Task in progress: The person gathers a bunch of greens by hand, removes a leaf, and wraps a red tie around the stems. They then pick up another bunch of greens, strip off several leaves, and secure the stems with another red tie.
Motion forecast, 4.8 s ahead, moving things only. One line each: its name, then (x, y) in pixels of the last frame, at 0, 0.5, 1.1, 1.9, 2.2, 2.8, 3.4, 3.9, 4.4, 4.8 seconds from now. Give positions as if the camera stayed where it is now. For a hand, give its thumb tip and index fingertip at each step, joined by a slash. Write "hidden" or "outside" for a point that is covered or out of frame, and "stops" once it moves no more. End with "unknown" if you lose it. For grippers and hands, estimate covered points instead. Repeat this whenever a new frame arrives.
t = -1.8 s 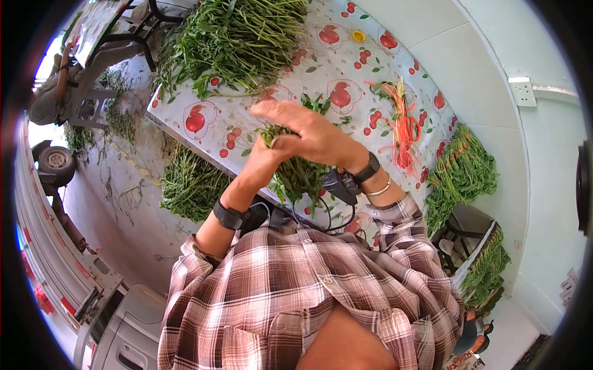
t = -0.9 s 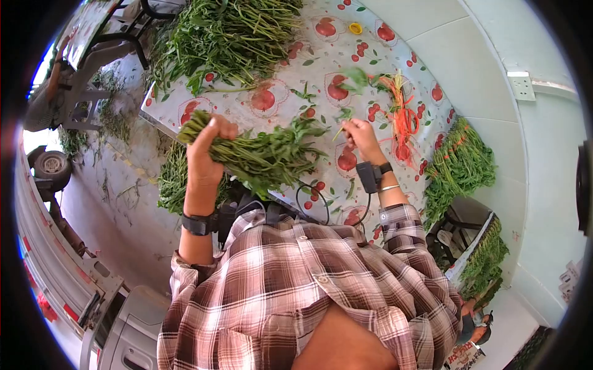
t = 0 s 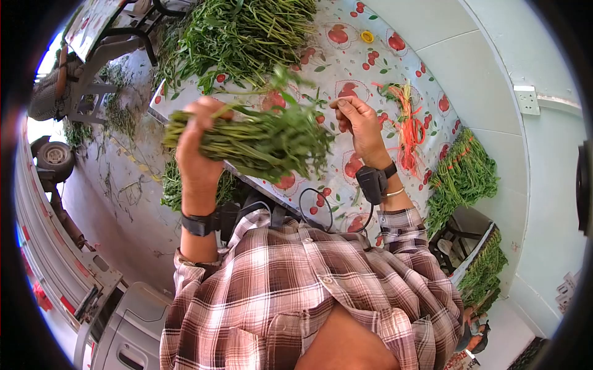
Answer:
bunch of leafy greens: (252, 141) (241, 122) (228, 155) (218, 153) (222, 153) (247, 150) (286, 152) (270, 162) (252, 156) (260, 152)
left hand: (195, 121)/(204, 128) (147, 114)/(159, 124) (175, 125)/(179, 136) (190, 126)/(192, 135) (192, 129)/(194, 137) (237, 119)/(237, 120) (297, 129)/(287, 116) (271, 150)/(270, 152) (246, 137)/(247, 139) (266, 137)/(263, 129)
right hand: (343, 102)/(333, 105) (301, 133)/(296, 108) (308, 102)/(307, 101) (251, 86)/(257, 84) (248, 88)/(253, 83) (286, 95)/(286, 94) (291, 122)/(295, 114) (286, 96)/(286, 95) (270, 97)/(275, 95) (269, 129)/(271, 125)

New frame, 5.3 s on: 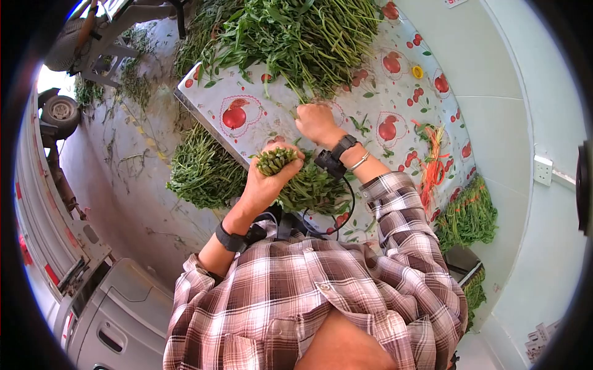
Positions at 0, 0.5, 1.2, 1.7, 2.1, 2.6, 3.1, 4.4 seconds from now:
bunch of leafy greens: (296, 179) (301, 172) (292, 171) (305, 170) (300, 170) (310, 171) (305, 170) (318, 179)
left hand: (298, 162)/(297, 163) (304, 149)/(304, 139) (290, 149)/(291, 146) (311, 156)/(306, 146) (300, 147)/(295, 138) (317, 156)/(316, 146) (310, 157)/(308, 146) (322, 160)/(324, 144)
right hand: (297, 120)/(303, 118) (321, 144)/(318, 137) (310, 107)/(316, 107) (319, 149)/(321, 144) (311, 95)/(318, 94) (337, 147)/(338, 140) (317, 156)/(316, 149) (333, 159)/(332, 153)

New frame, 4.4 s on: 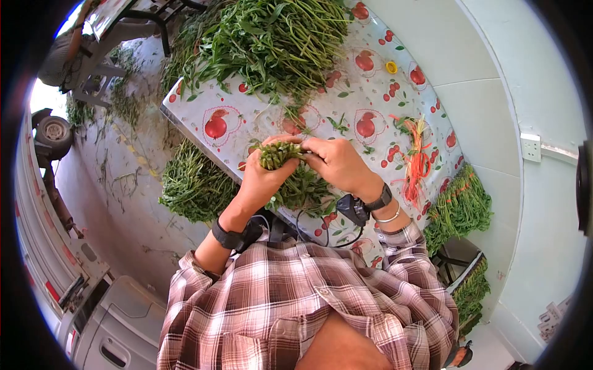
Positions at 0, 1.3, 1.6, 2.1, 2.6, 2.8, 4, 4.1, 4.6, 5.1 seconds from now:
bunch of leafy greens: (293, 176) (275, 180) (273, 169) (276, 170) (295, 178) (295, 180) (290, 163) (287, 160) (279, 158) (298, 168)
left hand: (295, 157)/(295, 142) (284, 167)/(280, 152) (275, 151)/(272, 148) (272, 148)/(269, 145) (300, 162)/(297, 142) (300, 160)/(297, 145) (291, 144)/(286, 128) (287, 143)/(286, 135) (276, 142)/(275, 141) (309, 160)/(306, 147)
right hand: (306, 155)/(304, 150) (251, 182)/(235, 142) (284, 109)/(292, 102) (324, 112)/(320, 107) (321, 140)/(315, 137) (308, 155)/(301, 153) (311, 127)/(304, 127) (309, 111)/(305, 110) (285, 93)/(291, 89) (320, 148)/(321, 141)

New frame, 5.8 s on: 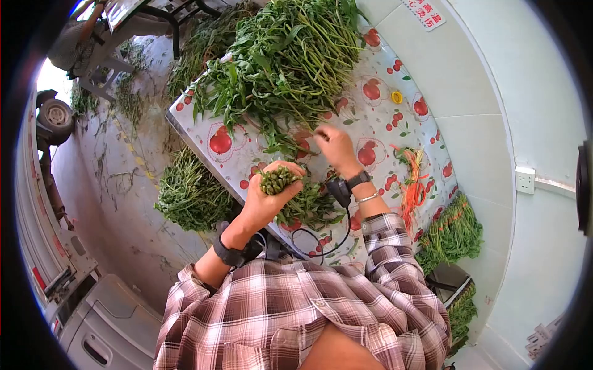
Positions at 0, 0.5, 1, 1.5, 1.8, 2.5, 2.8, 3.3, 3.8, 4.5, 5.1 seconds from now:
bunch of leafy greens: (295, 195) (291, 188) (293, 189) (302, 198) (306, 205) (317, 217) (323, 219) (323, 217) (325, 217) (321, 222) (313, 214)
left hand: (302, 186)/(299, 181) (294, 178)/(293, 172) (295, 179)/(293, 173) (306, 185)/(304, 173) (317, 195)/(321, 179) (331, 209)/(328, 200) (335, 213)/(337, 201) (335, 211)/(333, 190) (335, 213)/(336, 203) (338, 227)/(335, 218) (324, 203)/(318, 194)
right hand: (313, 141)/(315, 136) (325, 113)/(320, 101) (329, 102)/(330, 96) (335, 131)/(325, 140) (326, 155)/(319, 166) (334, 183)/(328, 192) (354, 204)/(356, 191) (336, 211)/(338, 201) (345, 212)/(341, 206) (316, 162)/(319, 155) (342, 187)/(343, 185)

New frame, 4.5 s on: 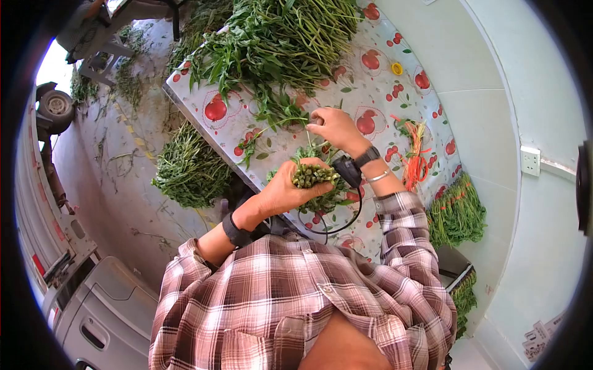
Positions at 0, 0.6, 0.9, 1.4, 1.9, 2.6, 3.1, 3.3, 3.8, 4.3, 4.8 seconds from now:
bunch of leafy greens: (313, 183) (305, 174) (305, 175) (300, 173) (299, 166) (292, 157) (285, 163) (292, 165) (293, 175) stops
left hand: (332, 188)/(328, 179) (317, 162)/(310, 153) (316, 167)/(312, 158) (309, 165)/(304, 153) (304, 152)/(297, 147) (297, 138)/(294, 137) (283, 148)/(279, 141) (300, 153)/(297, 140) (306, 165)/(301, 153) (310, 162)/(302, 152) (306, 171)/(307, 160)
right hand: (311, 126)/(315, 120) (337, 148)/(338, 146) (329, 163)/(328, 158) (317, 115)/(321, 122) (335, 120)/(334, 119) (311, 105)/(311, 102) (344, 108)/(343, 106) (313, 144)/(312, 139) (310, 158)/(310, 143) (309, 142)/(290, 127) (309, 184)/(285, 124)

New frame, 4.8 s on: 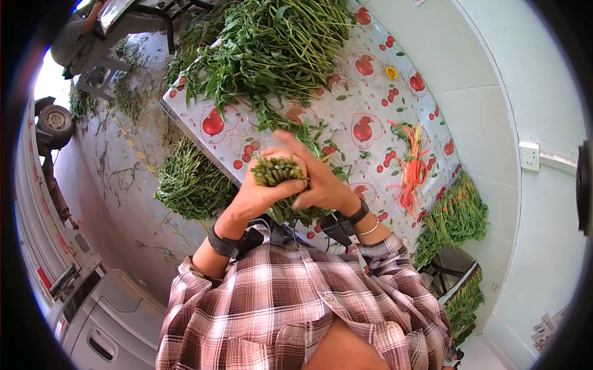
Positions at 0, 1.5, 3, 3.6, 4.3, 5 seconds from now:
bunch of leafy greens: (289, 185) (262, 180) (280, 209) (287, 184) (289, 177) (302, 179)
long leafy green stalk: hidden (292, 105) (302, 150) (322, 158) (319, 163) (360, 175)
left hand: (303, 184)/(303, 173) (248, 151)/(246, 149) (289, 210)/(284, 200) (297, 171)/(294, 158) (280, 150)/(279, 147) (294, 160)/(295, 155)
right hand: (305, 198)/(280, 139) (339, 116)/(338, 112) (353, 136)/(351, 134) (389, 152)/(386, 149) (368, 185)/(368, 182) (394, 187)/(396, 181)

